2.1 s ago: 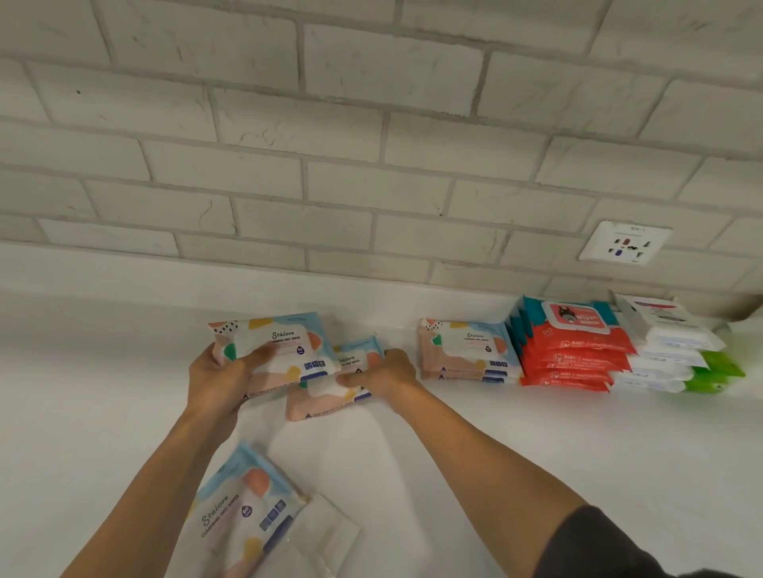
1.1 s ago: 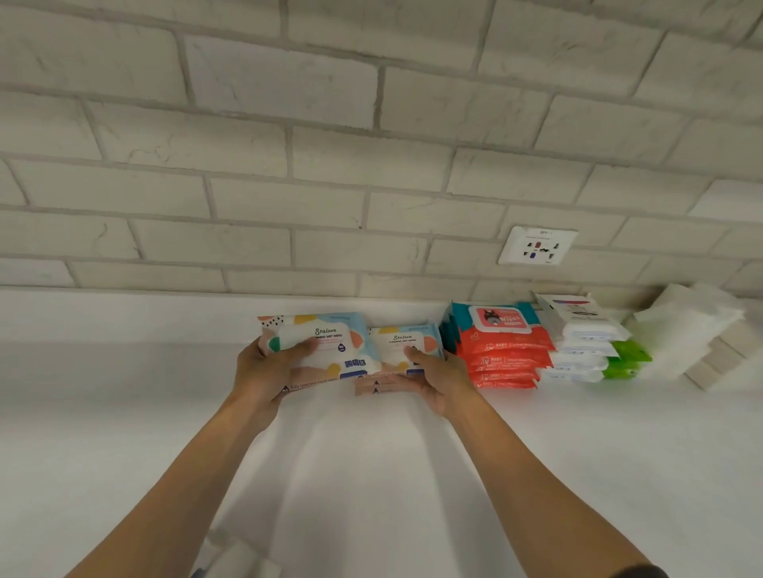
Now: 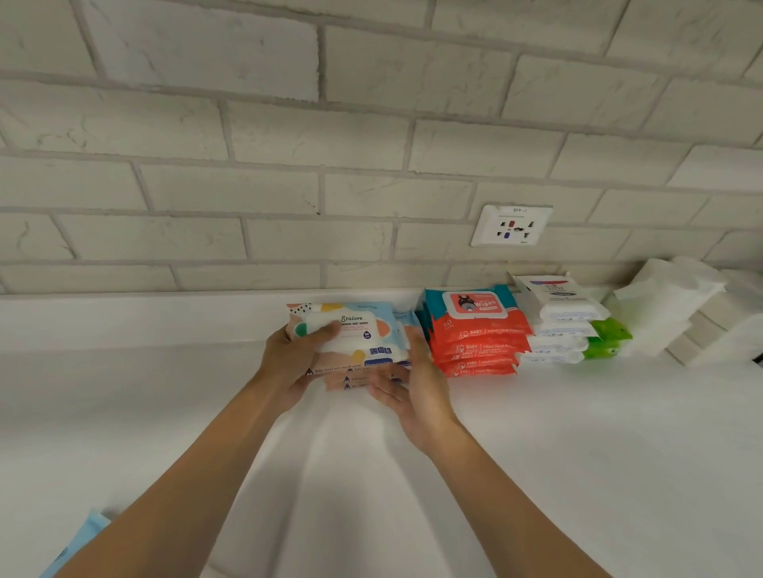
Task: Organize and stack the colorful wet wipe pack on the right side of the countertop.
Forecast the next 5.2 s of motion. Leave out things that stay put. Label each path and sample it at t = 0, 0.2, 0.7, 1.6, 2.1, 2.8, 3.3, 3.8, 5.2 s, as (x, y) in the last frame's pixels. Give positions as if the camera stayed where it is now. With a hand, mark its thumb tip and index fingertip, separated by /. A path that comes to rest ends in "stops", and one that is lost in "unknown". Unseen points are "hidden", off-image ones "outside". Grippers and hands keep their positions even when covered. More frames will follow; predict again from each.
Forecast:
pastel pink and blue wet wipe pack: (348, 336) (358, 331) (374, 324) (365, 353) stops
pastel pink and blue wet wipe pack: (78, 542) (78, 542) (78, 542) (78, 542) (78, 542) outside outside outside (365, 323)
left hand: (339, 328)/(335, 320) (347, 320)/(346, 318) (350, 342)/(343, 338) (326, 341)/(303, 326) (221, 444)/(213, 412) outside/(52, 537) outside/(85, 526) (130, 551)/(124, 478) (337, 335)/(314, 306)
right hand: (407, 333)/(386, 345) (381, 329)/(387, 325) (398, 324)/(412, 315) (383, 342)/(381, 338) (245, 469)/(242, 457) outside/(138, 544) outside/(152, 539) (133, 556)/(159, 491) (406, 319)/(398, 325)

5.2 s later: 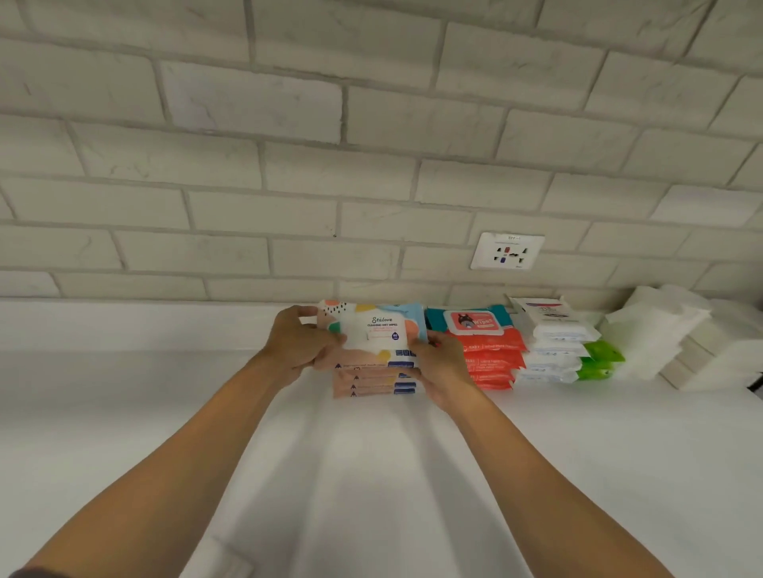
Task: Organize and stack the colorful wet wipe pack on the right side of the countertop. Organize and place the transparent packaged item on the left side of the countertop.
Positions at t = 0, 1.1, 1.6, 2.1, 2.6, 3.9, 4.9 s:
clear packet with white napkin: hidden hidden hidden outside outside outside (227, 418)
clear packet with white napkin: hidden hidden hidden outside outside outside (309, 446)
left hand: (347, 343)/(327, 317) (355, 332)/(330, 318) (346, 363)/(336, 345) (378, 480)/(377, 462) outside outside (201, 433)/(209, 414)
right hand: (409, 331)/(401, 337) (406, 337)/(410, 329) (397, 377)/(385, 363) (435, 488)/(424, 478) outside outside (299, 447)/(322, 432)

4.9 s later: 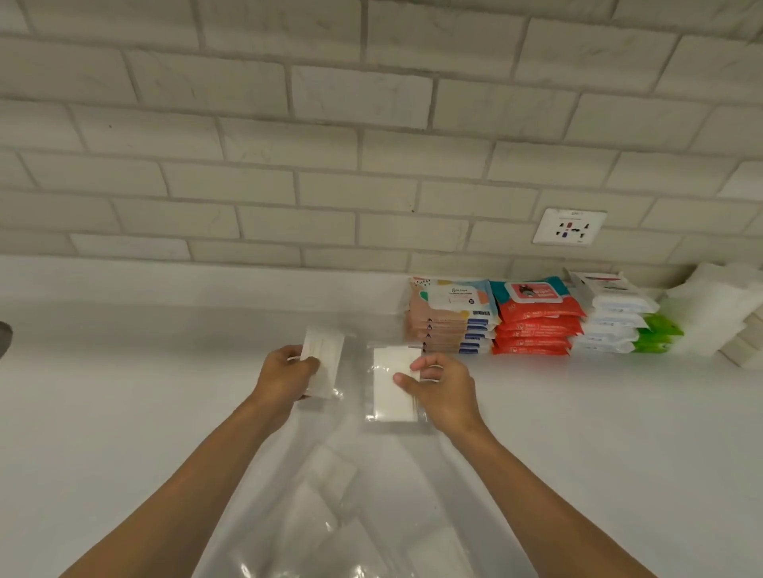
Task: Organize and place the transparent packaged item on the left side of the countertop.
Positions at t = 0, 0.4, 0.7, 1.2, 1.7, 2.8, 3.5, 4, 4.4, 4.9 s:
clear packet with white napkin: (322, 362) (328, 344) (332, 336) (333, 335) (334, 330) (336, 337) stops
clear packet with white napkin: (395, 384) (383, 352) (373, 343) (371, 336) (373, 331) (375, 339) stops
clear packet with white napkin: outside outside outside outside outside outside outside outside outside (351, 498)
clear packet with white napkin: (439, 554) (439, 554) (439, 554) (439, 554) (439, 554) (439, 554) (437, 563) (467, 571) (486, 567) (447, 493)
left hand: (314, 365)/(316, 352) (326, 338)/(317, 331) (328, 327)/(315, 317) (335, 330)/(318, 313) (338, 335)/(332, 321) (401, 459)/(402, 438) outside outside outside (360, 495)/(376, 489)
right hand: (395, 377)/(412, 367) (382, 346)/(392, 327) (380, 342)/(384, 324) (375, 333)/(375, 315) (365, 338)/(367, 324) (444, 444)/(440, 429) outside/(452, 516) outside/(488, 503) (491, 571)/(502, 514) (463, 492)/(462, 449)

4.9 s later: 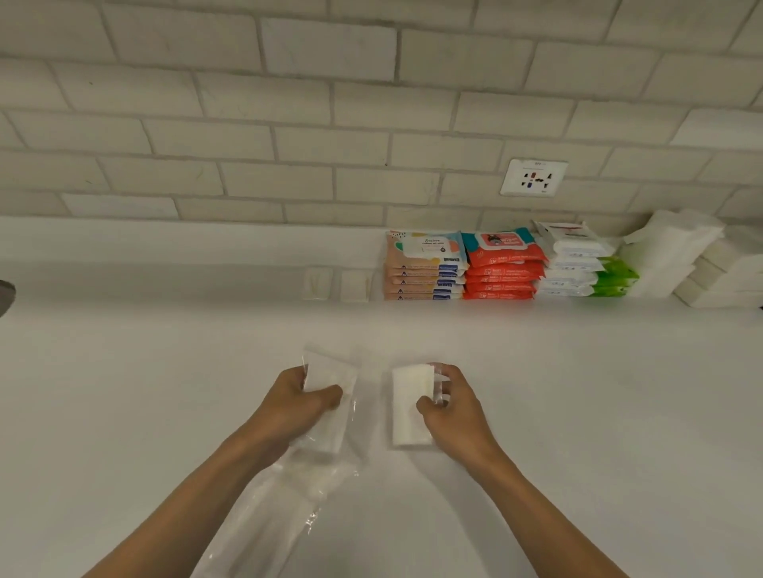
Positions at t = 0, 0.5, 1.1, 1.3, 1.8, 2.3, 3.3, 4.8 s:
clear packet with white napkin: (327, 402) (301, 300) (316, 278) (322, 282) (320, 283) (321, 284) (315, 281) (315, 281)
clear packet with white napkin: (414, 405) (364, 295) (353, 273) (356, 276) (351, 278) stops
clear packet with white napkin: (261, 511) (261, 511) (261, 511) (261, 511) (261, 511) (261, 511) (261, 511) (267, 535)
left hand: (334, 398)/(347, 392) (311, 285)/(294, 279) (322, 271)/(298, 256) (322, 274)/(298, 260) (323, 275)/(299, 269) (322, 274)/(298, 272) (318, 327)/(312, 313) (282, 541)/(257, 478)
right hand: (425, 399)/(425, 366) (379, 294)/(386, 264) (364, 283)/(358, 261) (368, 284)/(365, 262) (357, 283)/(358, 263) (351, 284)/(356, 274) (339, 330)/(337, 324) (329, 463)/(347, 413)

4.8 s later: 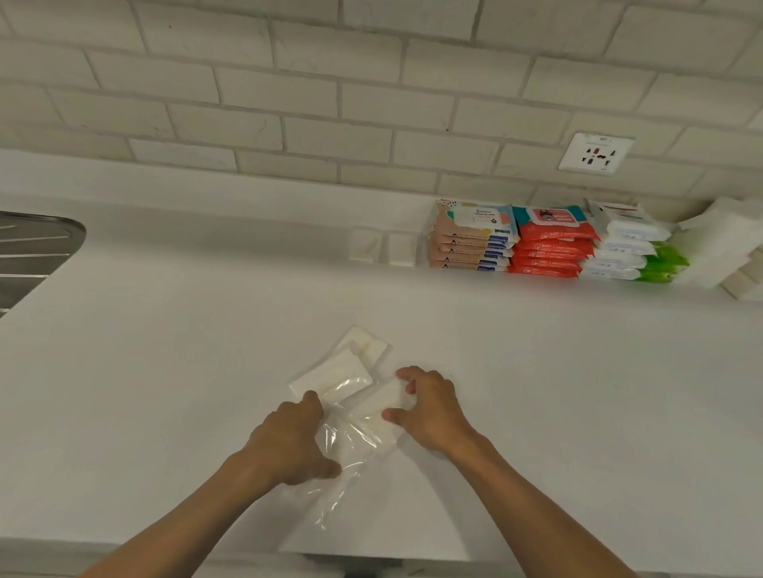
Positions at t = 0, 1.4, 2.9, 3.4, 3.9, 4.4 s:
clear packet with white napkin: (330, 462) (348, 314) (366, 246) stops
clear packet with white napkin: (379, 411) (420, 339) (402, 240) (401, 245) stops
left hand: (344, 469)/(318, 415) (358, 301)/(353, 296) (364, 235)/(346, 231) (364, 232)/(344, 236) (369, 261)/(352, 243) (368, 261)/(345, 239)
right hand: (383, 408)/(398, 367) (422, 334)/(432, 328) (400, 242)/(411, 229) (399, 254)/(403, 245) (401, 263)/(401, 248) (403, 257)/(406, 244)

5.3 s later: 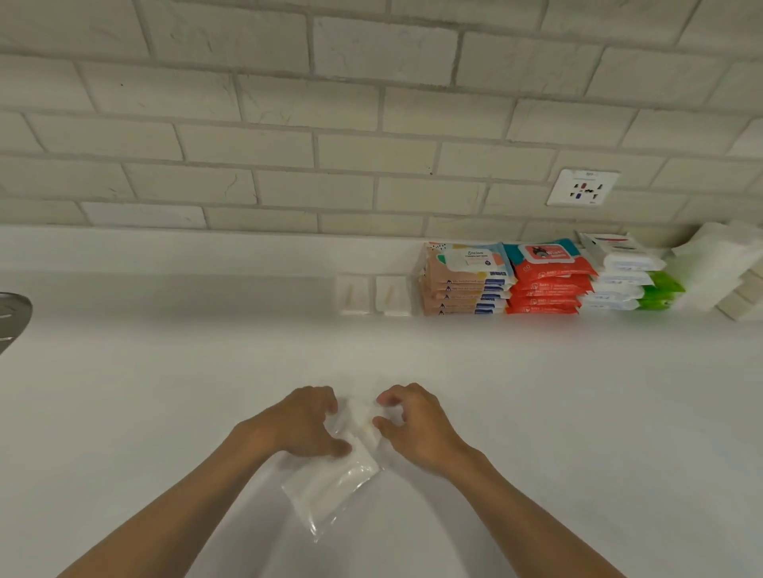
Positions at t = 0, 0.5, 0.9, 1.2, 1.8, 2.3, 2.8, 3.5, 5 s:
clear packet with white napkin: (330, 483) (321, 489) (325, 481) (333, 466) (336, 399) (330, 314) (344, 282) (350, 285) (325, 281)
clear packet with white napkin: (364, 423) (364, 432) (370, 454) (379, 451) (381, 388) (393, 322) (394, 288) (388, 299) (357, 292)
left hand: (352, 445)/(336, 409) (337, 491)/(324, 435) (342, 486)/(331, 465) (349, 471)/(347, 457) (355, 399)/(356, 389) (342, 307)/(340, 302) (351, 279)/(330, 274) (358, 290)/(323, 279) (336, 288)/(315, 292)
right hand: (376, 415)/(377, 396) (358, 430)/(377, 408) (367, 441)/(381, 421) (382, 424)/(386, 419) (384, 384)/(377, 379) (403, 306)/(411, 300) (404, 277)/(415, 254) (393, 287)/(403, 279) (353, 283)/(373, 278)

